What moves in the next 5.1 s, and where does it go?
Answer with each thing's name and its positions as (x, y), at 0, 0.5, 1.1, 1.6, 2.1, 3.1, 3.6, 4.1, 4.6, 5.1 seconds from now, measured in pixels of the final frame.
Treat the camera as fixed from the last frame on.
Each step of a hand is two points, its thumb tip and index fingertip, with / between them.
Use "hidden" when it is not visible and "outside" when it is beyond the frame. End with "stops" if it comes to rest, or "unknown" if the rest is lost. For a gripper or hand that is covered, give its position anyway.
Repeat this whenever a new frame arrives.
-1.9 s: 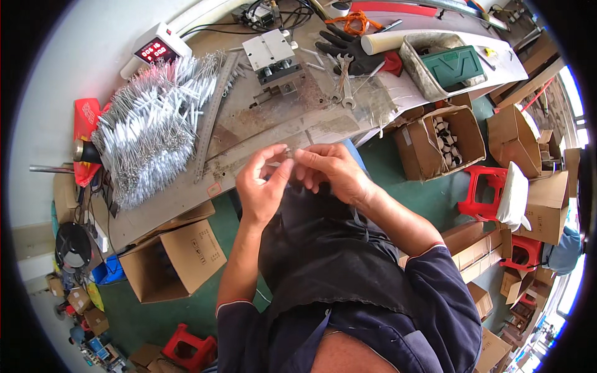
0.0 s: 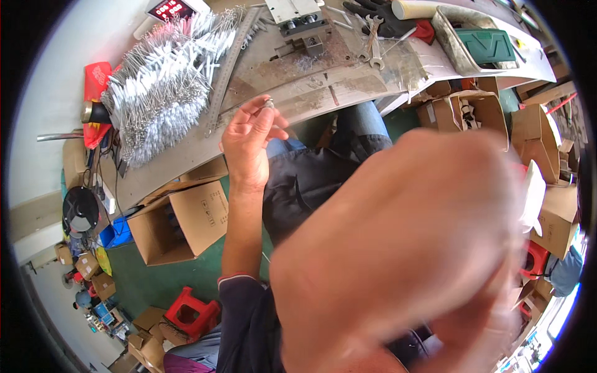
small metal bolt: (269, 104) (305, 89) (315, 68) (324, 50) (313, 39) (314, 21) (322, 15) (320, 11) hidden hidden
left hand: (272, 113)/(271, 101) (302, 98)/(294, 80) (315, 77)/(304, 66) (323, 60)/(313, 50) (315, 45)/(306, 37) (314, 22)/(308, 25) (320, 20)/(313, 15) (326, 20)/(319, 5) (291, 11)/(283, 1) (294, 11)/(287, 4)
right hand: outside/(471, 350) (315, 88)/(315, 82) (324, 63)/(323, 68) (335, 46)/(327, 57) (343, 36)/(336, 43) (341, 7)/(341, 4) (332, 15)/(333, 13) (329, 17)/(330, 19) (330, 20)/(340, 21) (334, 20)/(348, 21)

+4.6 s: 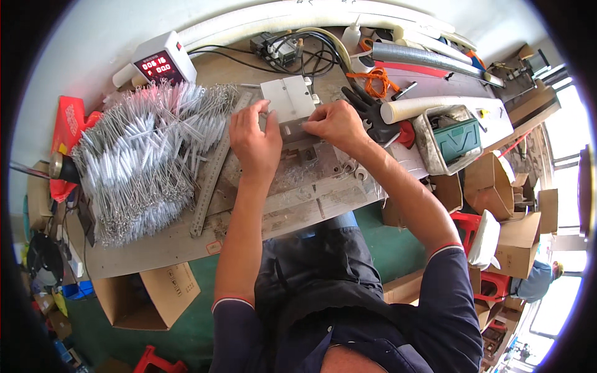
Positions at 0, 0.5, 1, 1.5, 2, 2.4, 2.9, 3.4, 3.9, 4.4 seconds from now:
left hand: (272, 115)/(267, 105) (276, 118)/(271, 108) (284, 123)/(279, 116) (290, 121)/(287, 113) (289, 116)/(292, 111) (289, 118)/(290, 113) (289, 119)/(289, 114) (290, 120)/(290, 115) (289, 120)/(289, 114) (292, 124)/(290, 113)

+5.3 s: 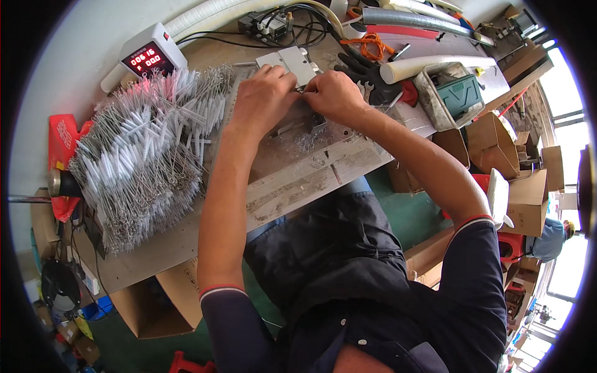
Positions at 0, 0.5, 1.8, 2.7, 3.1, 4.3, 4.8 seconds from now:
right hand: (309, 96)/(308, 95) (312, 94)/(309, 91) (307, 94)/(309, 90) (310, 97)/(314, 101) (311, 89)/(314, 93) (304, 90)/(322, 92) (307, 94)/(313, 101)

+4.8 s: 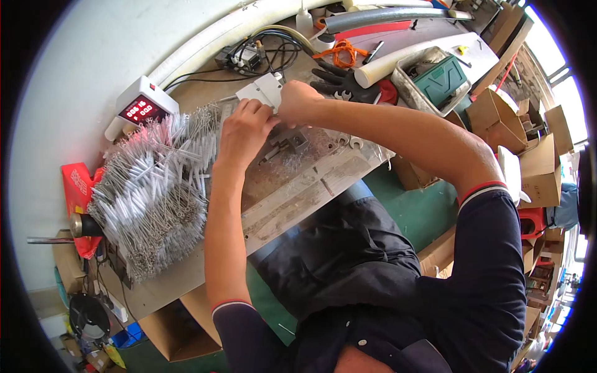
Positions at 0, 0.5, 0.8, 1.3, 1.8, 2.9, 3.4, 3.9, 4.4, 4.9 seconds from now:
right hand: (286, 116)/(293, 121) (285, 118)/(296, 121) (287, 117)/(292, 118) (286, 115)/(287, 111) (287, 111)/(290, 114) (298, 113)/(297, 110) (285, 131)/(284, 117) (283, 125)/(283, 118) (284, 124)/(283, 117) (291, 114)/(293, 108)

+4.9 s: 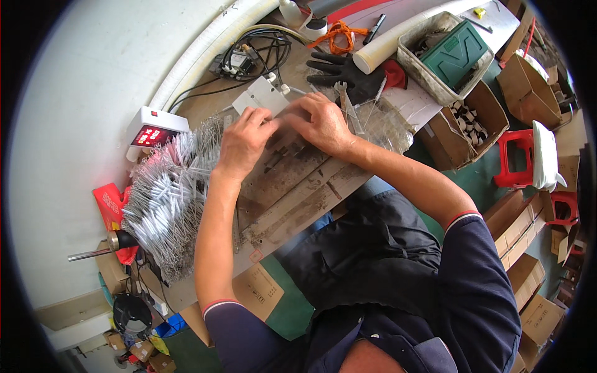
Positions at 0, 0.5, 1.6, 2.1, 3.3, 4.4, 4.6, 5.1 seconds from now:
left hand: (267, 129)/(276, 123) (271, 129)/(277, 118) (270, 130)/(276, 119) (269, 129)/(274, 114) (271, 125)/(270, 109) (268, 127)/(266, 115) (271, 124)/(268, 119) (281, 135)/(268, 128)
right hand: (291, 119)/(294, 111) (290, 118)/(293, 112) (290, 118)/(294, 114) (291, 118)/(293, 113) (335, 107)/(333, 98) (357, 112)/(356, 107) (358, 112)/(356, 106) (357, 128)/(348, 124)

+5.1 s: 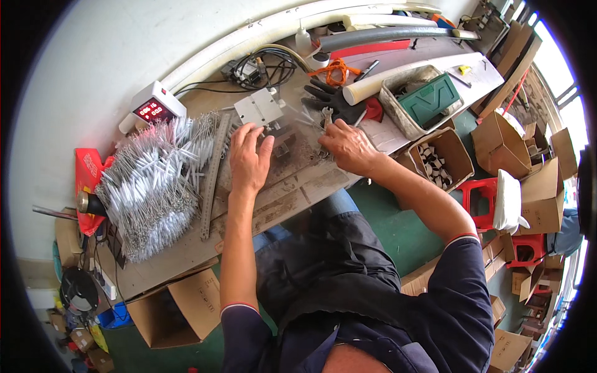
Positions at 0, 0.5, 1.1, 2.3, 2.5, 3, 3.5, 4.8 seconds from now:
small steel open-end wrench: (326, 129) (325, 136) (332, 114) (311, 114) (311, 116) (305, 109) (310, 111) (271, 114)
left hand: (271, 138)/(261, 130) (257, 138)/(251, 134) (247, 136)/(243, 133) (250, 138)/(245, 135) (263, 140)/(255, 133) (280, 145)/(267, 131) stops
right hand: (335, 148)/(328, 142) (330, 141)/(325, 137) (327, 102)/(330, 99) (319, 113)/(298, 109) (316, 124)/(299, 112) (321, 112)/(307, 107) (324, 109)/(317, 108) (268, 112)/(272, 112)

